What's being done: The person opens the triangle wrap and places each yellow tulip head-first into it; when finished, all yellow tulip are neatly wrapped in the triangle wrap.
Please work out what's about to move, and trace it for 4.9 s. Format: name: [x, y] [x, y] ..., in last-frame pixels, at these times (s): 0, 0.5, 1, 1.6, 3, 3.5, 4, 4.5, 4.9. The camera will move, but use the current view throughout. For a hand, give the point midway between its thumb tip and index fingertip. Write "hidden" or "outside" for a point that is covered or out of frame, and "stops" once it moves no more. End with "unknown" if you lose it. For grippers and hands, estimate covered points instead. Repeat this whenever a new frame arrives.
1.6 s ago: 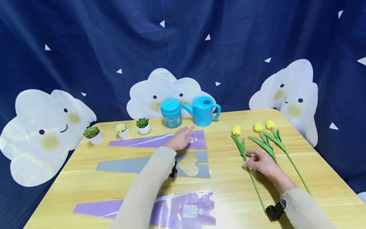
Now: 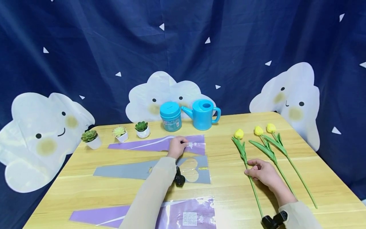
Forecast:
yellow tulip: [246, 163] [246, 163] [246, 163] [247, 164] [247, 163] [247, 163] [248, 163] [253, 141] [252, 131]
right hand: [246, 168] [247, 169] [247, 169] [247, 169] [248, 169] [247, 168] [248, 167] [251, 146] [250, 133]

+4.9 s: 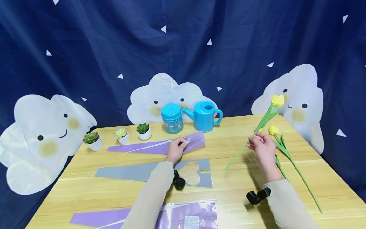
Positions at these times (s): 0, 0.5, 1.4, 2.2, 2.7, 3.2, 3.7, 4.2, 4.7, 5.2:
yellow tulip: [255, 133] [257, 128] [228, 137] [222, 143] [223, 143] [225, 143] [223, 143] [211, 143] [201, 145] [204, 145]
right hand: [253, 135] [252, 130] [222, 138] [215, 146] [224, 132] [227, 142] [226, 141] [215, 142] [207, 143] [221, 134]

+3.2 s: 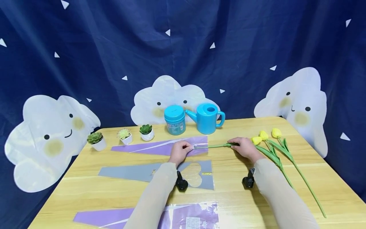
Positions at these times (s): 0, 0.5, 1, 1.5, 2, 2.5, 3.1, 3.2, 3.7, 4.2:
yellow tulip: [227, 145] [225, 145] [213, 145] [204, 146] [207, 147] [206, 147] [203, 147] [201, 147] [193, 148] [192, 148]
right hand: [229, 144] [228, 143] [217, 143] [209, 145] [223, 136] [224, 144] [221, 146] [219, 146] [210, 146] [218, 138]

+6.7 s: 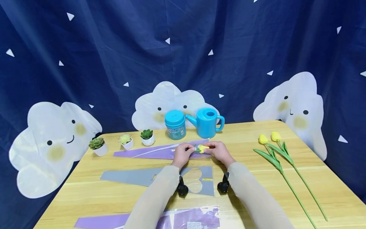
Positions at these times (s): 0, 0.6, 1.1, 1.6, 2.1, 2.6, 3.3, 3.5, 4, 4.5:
left hand: [194, 149] [193, 149] [194, 149] [192, 145] [190, 140] [197, 155] [199, 177] [199, 179] [197, 180] [196, 178]
right hand: [203, 148] [201, 149] [204, 148] [229, 144] [262, 154] [283, 173] [292, 190] stops

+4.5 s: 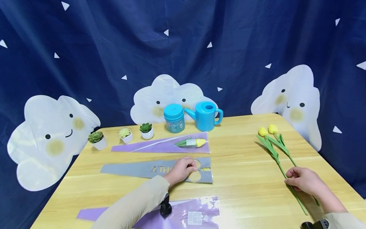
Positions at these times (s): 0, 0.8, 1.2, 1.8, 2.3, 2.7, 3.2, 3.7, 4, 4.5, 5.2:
yellow tulip: [278, 163] [274, 155] [265, 150] [254, 144] [244, 148] [235, 154] [229, 158] [228, 160] [228, 161] [228, 161] [233, 164]
right hand: [286, 180] [276, 173] [265, 166] [245, 158] [230, 156] [218, 160] [212, 165] [217, 168] [224, 157] [228, 151] [233, 164]

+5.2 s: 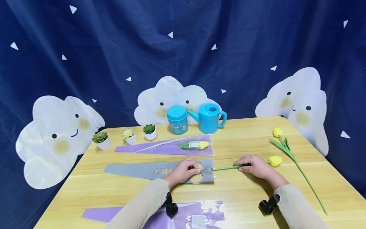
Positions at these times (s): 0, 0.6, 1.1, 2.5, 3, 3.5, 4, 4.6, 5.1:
yellow tulip: [236, 167] [231, 165] [218, 166] [214, 169] [213, 169] [212, 169] [207, 169] [196, 170] [195, 171]
right hand: [236, 168] [231, 165] [217, 166] [225, 165] [227, 172] [228, 168] [225, 169] [217, 170] [215, 168]

